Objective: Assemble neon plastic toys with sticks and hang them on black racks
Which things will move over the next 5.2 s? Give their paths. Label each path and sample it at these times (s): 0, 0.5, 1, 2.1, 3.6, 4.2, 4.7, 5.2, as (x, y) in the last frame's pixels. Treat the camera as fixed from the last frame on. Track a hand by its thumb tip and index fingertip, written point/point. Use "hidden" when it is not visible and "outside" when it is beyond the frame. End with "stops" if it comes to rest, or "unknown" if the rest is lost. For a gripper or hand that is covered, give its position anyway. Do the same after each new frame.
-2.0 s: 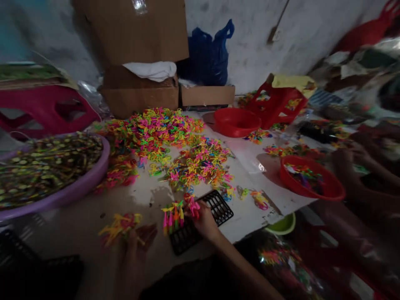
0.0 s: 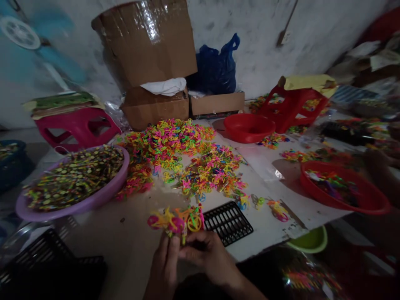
bunch of yellow and pink toy bicycles: (168, 222) (179, 220) hidden (188, 219) (210, 212) (202, 219) (201, 218) (206, 215)
orange and lime toy bicycle: (194, 219) (204, 217) (209, 218) (206, 219) hidden hidden hidden hidden
right hand: (179, 248)/(178, 247) (208, 218)/(204, 216) (211, 216)/(204, 213) (204, 218)/(203, 224) (203, 234)/(201, 228) (207, 220)/(201, 217) (207, 217)/(201, 216) (205, 217)/(203, 220)

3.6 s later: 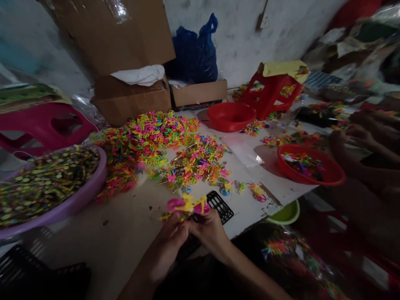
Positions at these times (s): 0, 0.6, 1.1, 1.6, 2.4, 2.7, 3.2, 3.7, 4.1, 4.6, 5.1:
black slotted rack: (203, 223) (203, 223) (203, 223) (203, 223) (203, 223) (203, 223) (203, 223) (195, 227) (197, 225) (195, 227) (193, 223)
yellow toy bicycle with blue wheels: (225, 187) (225, 187) (225, 187) (225, 187) (225, 187) (214, 191) (187, 201) (213, 188) (204, 198) (196, 207) (203, 194)
left hand: (184, 221)/(193, 206) (180, 229)/(188, 214) (180, 228)/(188, 213) (184, 219)/(191, 207) (186, 219)/(192, 204) (177, 215)/(182, 198) (190, 216)/(190, 214) (173, 210)/(176, 200) (168, 199)/(173, 199) (173, 209)/(175, 208) (172, 206)/(175, 207)
right hand: (181, 227)/(180, 221) (194, 211)/(187, 209) (193, 208)/(188, 208) (191, 208)/(190, 211) (185, 211)/(184, 210) (218, 186)/(217, 186) (192, 214)/(185, 210) (202, 195)/(204, 196) (196, 201)/(197, 203) (195, 206)/(192, 214) (193, 201)/(192, 206)

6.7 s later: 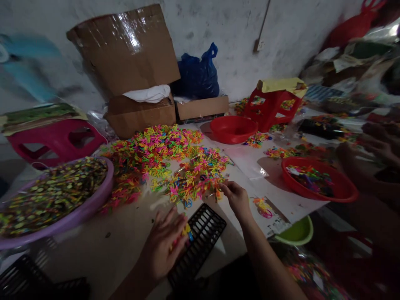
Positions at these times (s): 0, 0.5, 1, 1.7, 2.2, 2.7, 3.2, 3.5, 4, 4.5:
orange toy bicycle with green wheels: (218, 186) (200, 191) (210, 200) (192, 224) hidden hidden hidden hidden hidden hidden
pink and green toy bicycle: hidden hidden hidden hidden (193, 188) (191, 220) hidden hidden hidden hidden
yellow toy bicycle with pink wheels: hidden hidden hidden hidden hidden hidden (197, 213) (204, 209) (189, 225) (190, 226)
left hand: (184, 234)/(190, 215) (200, 195)/(200, 190) (187, 235)/(195, 223) (188, 238)/(194, 217) (184, 245)/(191, 222) (184, 247)/(189, 222) (183, 249)/(188, 223) (184, 250)/(188, 222) (183, 247)/(188, 220) (162, 212)/(164, 199)
right hand: (220, 183)/(219, 187) (207, 201)/(204, 201) (199, 203)/(199, 205) (192, 219)/(189, 221) (199, 196)/(196, 198) (193, 221)/(187, 226) (191, 213)/(189, 218) (192, 213)/(195, 212) (190, 224)/(187, 229) (211, 201)/(210, 203)

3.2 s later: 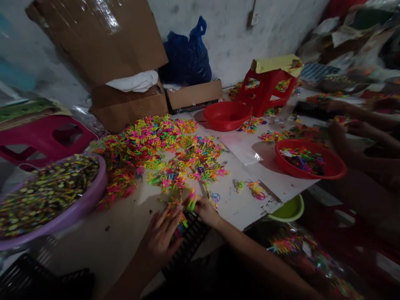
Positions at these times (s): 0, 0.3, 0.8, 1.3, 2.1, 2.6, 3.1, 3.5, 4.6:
yellow toy bicycle with pink wheels: (192, 201) (199, 196) (185, 213) (187, 213) hidden hidden hidden hidden hidden
pink, yellow and blue toy bicycle: hidden hidden (211, 197) (206, 196) (194, 205) (191, 208) (202, 196) (199, 192) hidden
orange toy bicycle with blue wheels: hidden hidden hidden hidden (145, 199) (180, 208) (180, 203) (165, 202) (174, 206)
left hand: (180, 235)/(183, 211) (181, 236)/(183, 210) (180, 233)/(183, 209) (158, 203)/(159, 191) (151, 206)/(156, 207) (178, 216)/(181, 207) (177, 219)/(178, 207) (170, 213)/(173, 206) (174, 211)/(174, 207)
right hand: (186, 202)/(184, 206) (187, 202)/(190, 201) (186, 212)/(184, 217) (206, 189)/(205, 190) (191, 208)/(191, 211) (187, 211)/(189, 214) (194, 199)/(197, 202) (194, 198)/(196, 199) (191, 205)/(188, 201)

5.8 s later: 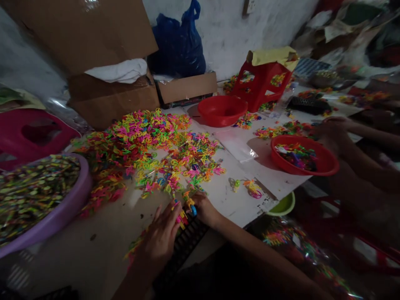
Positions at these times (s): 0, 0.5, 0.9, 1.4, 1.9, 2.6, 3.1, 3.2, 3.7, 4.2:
orange toy bicycle with blue wheels: (191, 206) (188, 216) (188, 216) hidden hidden hidden hidden hidden hidden hidden
green toy bicycle: (198, 181) (200, 182) (203, 191) (190, 205) (191, 210) (191, 210) (191, 210) (191, 210) hidden hidden
orange and yellow toy bicycle: hidden hidden hidden hidden hidden (214, 181) (214, 181) (222, 168) (196, 198) (191, 203)
left hand: (177, 224)/(182, 204) (182, 225)/(191, 208) (182, 228)/(188, 208) (182, 229)/(188, 208) (186, 222)/(193, 203) (181, 225)/(188, 205) (184, 229)/(187, 205) (184, 230)/(187, 204) (185, 226)/(190, 204) (178, 230)/(184, 208)
right hand: (185, 209)/(186, 212) (201, 189)/(202, 190) (190, 202)/(190, 201) (191, 205)/(187, 205) (197, 186)/(194, 183) (213, 184)/(214, 189) (203, 184)/(204, 188) (212, 178)/(210, 180) (189, 201)/(190, 205) (222, 164)/(217, 164)

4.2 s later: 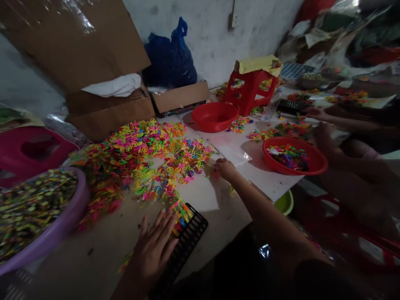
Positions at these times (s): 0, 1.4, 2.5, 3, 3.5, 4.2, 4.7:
pink toy bicycle with purple wheel: hidden hidden (199, 185) (198, 178) (199, 179) (213, 180) (172, 256)
bunch of pink and green toy bicycles: hidden hidden hidden (154, 280) (141, 263) (148, 287) (151, 269)
left hand: (174, 238)/(179, 216) (166, 293)/(178, 267) unknown
right hand: (217, 170)/(212, 170) (191, 180)/(190, 179) (202, 195)/(207, 197) (201, 183)/(206, 186) (197, 184)/(204, 187) (214, 188)/(215, 189) (167, 261)/(168, 264)

